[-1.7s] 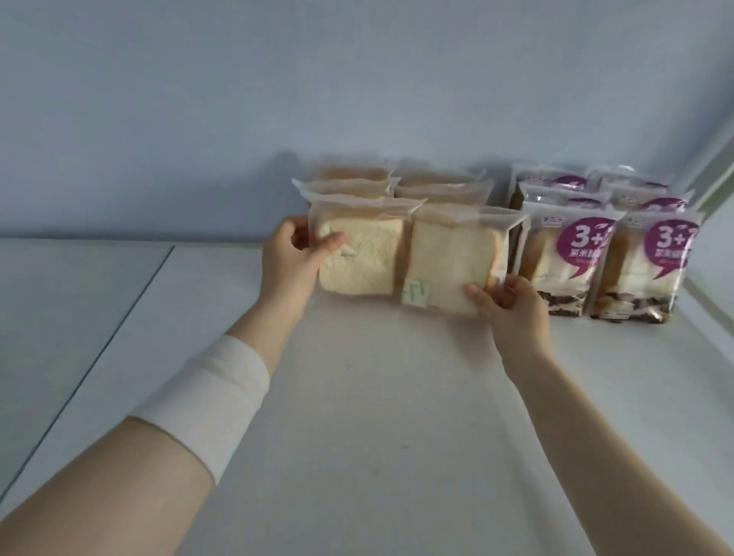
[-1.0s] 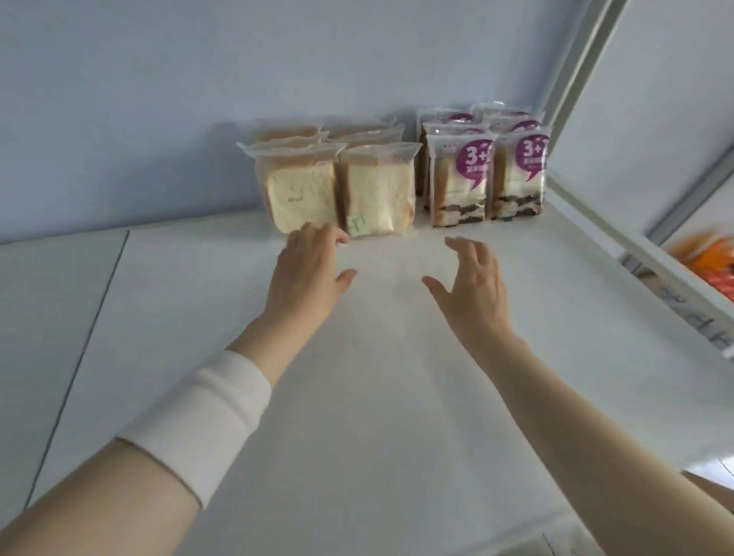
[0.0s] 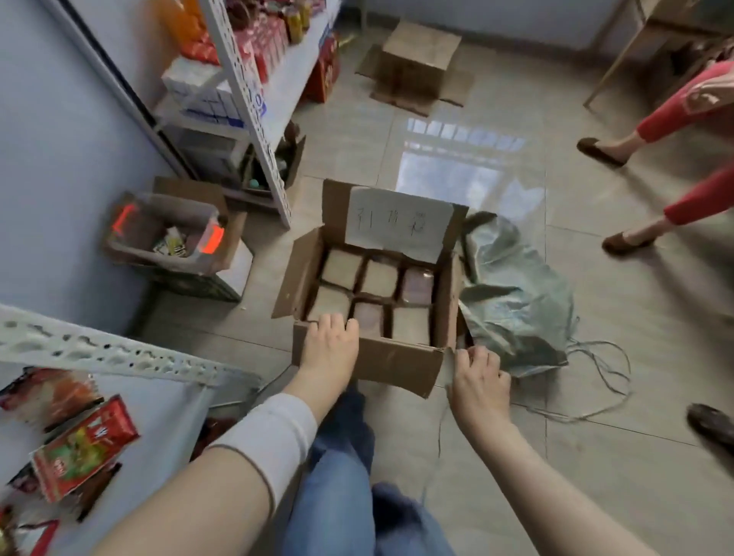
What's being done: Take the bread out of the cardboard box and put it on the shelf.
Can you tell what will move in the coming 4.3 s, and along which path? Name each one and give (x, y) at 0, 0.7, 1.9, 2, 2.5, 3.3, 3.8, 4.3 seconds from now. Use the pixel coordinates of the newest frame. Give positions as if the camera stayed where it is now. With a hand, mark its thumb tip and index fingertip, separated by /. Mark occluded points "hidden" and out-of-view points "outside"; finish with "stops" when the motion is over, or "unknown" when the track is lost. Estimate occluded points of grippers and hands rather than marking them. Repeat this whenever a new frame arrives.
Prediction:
bagged white bread: (329, 304) (336, 305) (32, 365) outside hidden hidden hidden hidden
bagged white bread with green label: (411, 324) (408, 316) (271, 314) (128, 360) hidden hidden hidden hidden
left hand: (347, 346)/(346, 326) (339, 311)/(319, 287) outside outside unknown
right hand: (459, 377)/(461, 354) (411, 333)/(428, 329) (297, 336)/(308, 314) (175, 390)/(192, 356) unknown

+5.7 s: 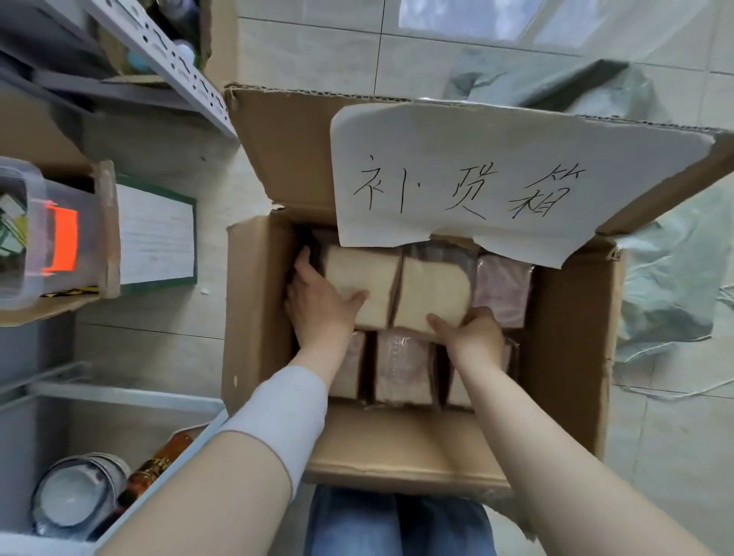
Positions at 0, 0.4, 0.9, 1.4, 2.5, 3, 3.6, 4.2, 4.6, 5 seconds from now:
bagged white bread: (360, 284) (357, 342) hidden hidden hidden hidden hidden hidden hidden hidden
bagged white bread with rounded corner: (432, 295) (477, 360) hidden hidden hidden hidden hidden hidden hidden hidden
bagged purple marbled bread: hidden (425, 278) (425, 278) (425, 278) (425, 278) (425, 278) (425, 278) (429, 287) (423, 289) (423, 307)
bagged purple marbled bread: (501, 289) (501, 289) (501, 289) (501, 289) (501, 289) (501, 289) (501, 289) (499, 292) (490, 288) (522, 323)
left hand: (363, 289)/(306, 251) (345, 331)/(316, 325) unknown
right hand: (430, 311)/(459, 315) (479, 378)/(494, 384) unknown

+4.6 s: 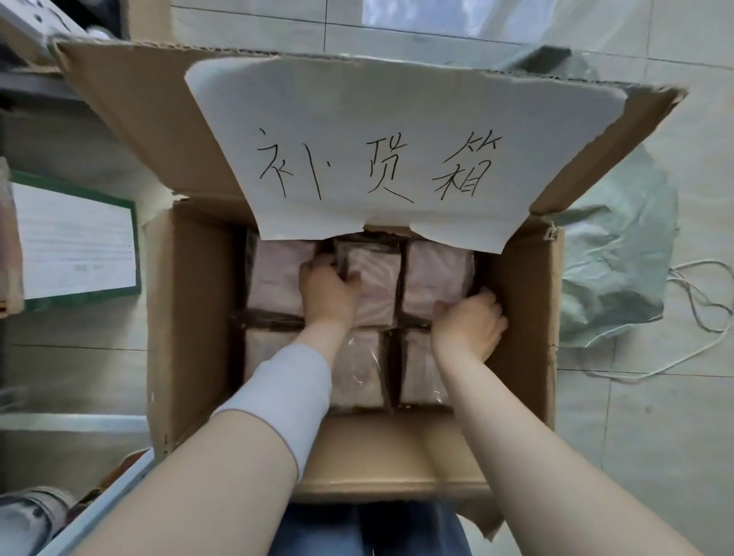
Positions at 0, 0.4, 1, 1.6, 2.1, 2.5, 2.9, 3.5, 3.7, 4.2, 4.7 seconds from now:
bagged purple marbled bread: (369, 284) (363, 303) hidden hidden hidden hidden hidden hidden hidden hidden hidden
bagged purple marbled bread: (436, 279) (463, 312) hidden hidden hidden hidden hidden hidden hidden hidden hidden
left hand: (355, 271)/(334, 258) (347, 288)/(318, 281) unknown
right hand: (442, 297)/(484, 292) (458, 324)/(477, 327) unknown

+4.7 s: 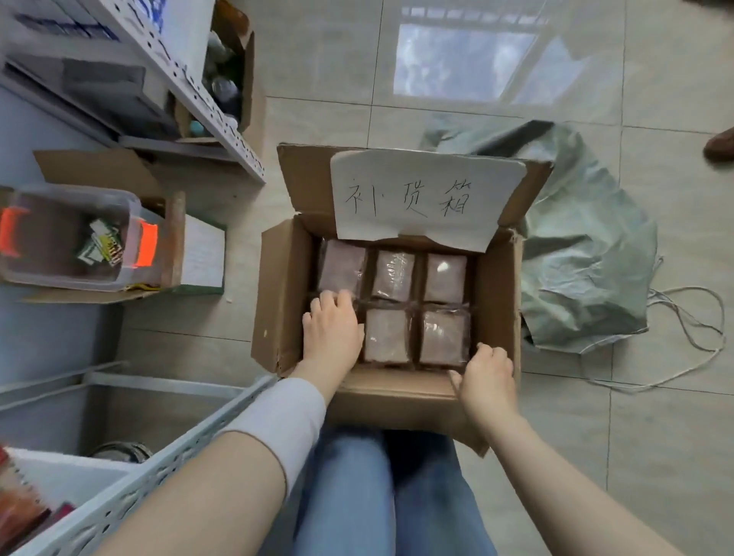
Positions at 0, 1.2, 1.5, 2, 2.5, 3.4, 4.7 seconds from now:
bagged purple marbled bread: (342, 267) (336, 276) (271, 390) hidden hidden hidden hidden
bagged purple marbled bread: (444, 337) (457, 331) (426, 376) hidden hidden hidden hidden
left hand: (360, 320)/(347, 293) (331, 268)/(310, 260) (233, 401)/(219, 399) unknown
right hand: (453, 369)/(480, 348) (449, 337)/(467, 338) (430, 397)/(450, 377) unknown

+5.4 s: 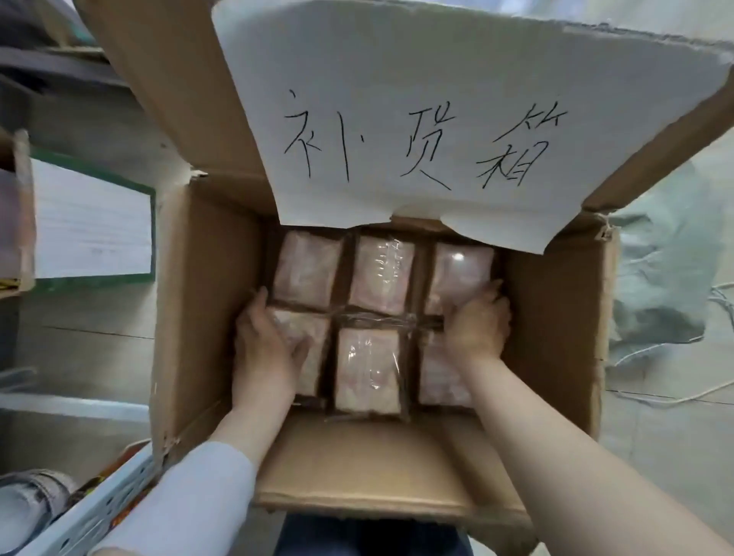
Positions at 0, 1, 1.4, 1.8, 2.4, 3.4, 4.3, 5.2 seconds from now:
bagged purple marbled bread: (297, 350) (231, 515) hidden hidden hidden hidden hidden hidden
bagged purple marbled bread: (460, 279) (555, 457) hidden hidden hidden hidden hidden hidden
left hand: (306, 340)/(257, 289) (168, 546)/(124, 481) unknown
right hand: (447, 297)/(502, 282) (542, 429)/(578, 424) unknown

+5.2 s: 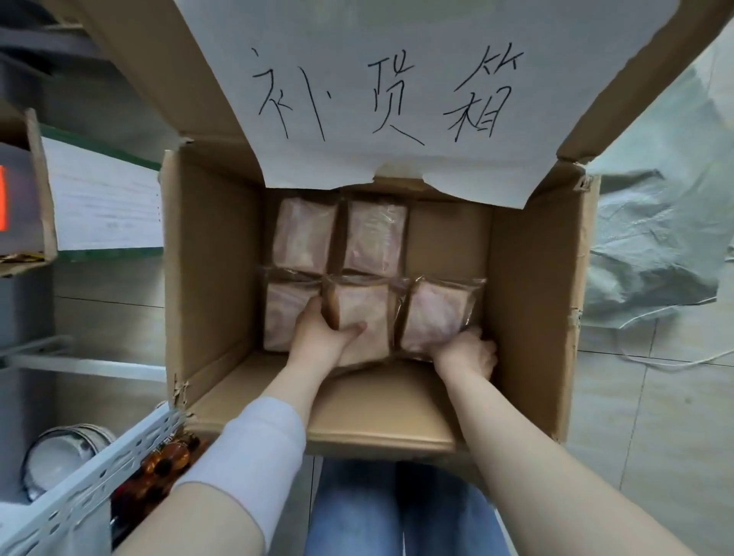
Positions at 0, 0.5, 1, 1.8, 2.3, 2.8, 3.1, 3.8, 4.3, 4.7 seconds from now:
bagged purple marbled bread: (364, 322) (181, 452) hidden hidden hidden hidden hidden hidden hidden hidden
bagged purple marbled bread: (437, 318) (455, 362) hidden hidden hidden hidden hidden hidden hidden hidden
bagged purple marbled bread: hidden (354, 365) (354, 365) (354, 365) (354, 365) (354, 365) (354, 365) (354, 365) (374, 322) (413, 334)
left hand: (362, 317)/(326, 294) (155, 423)/(99, 394) unknown
right hand: (428, 340)/(467, 335) (456, 389)/(490, 371) unknown

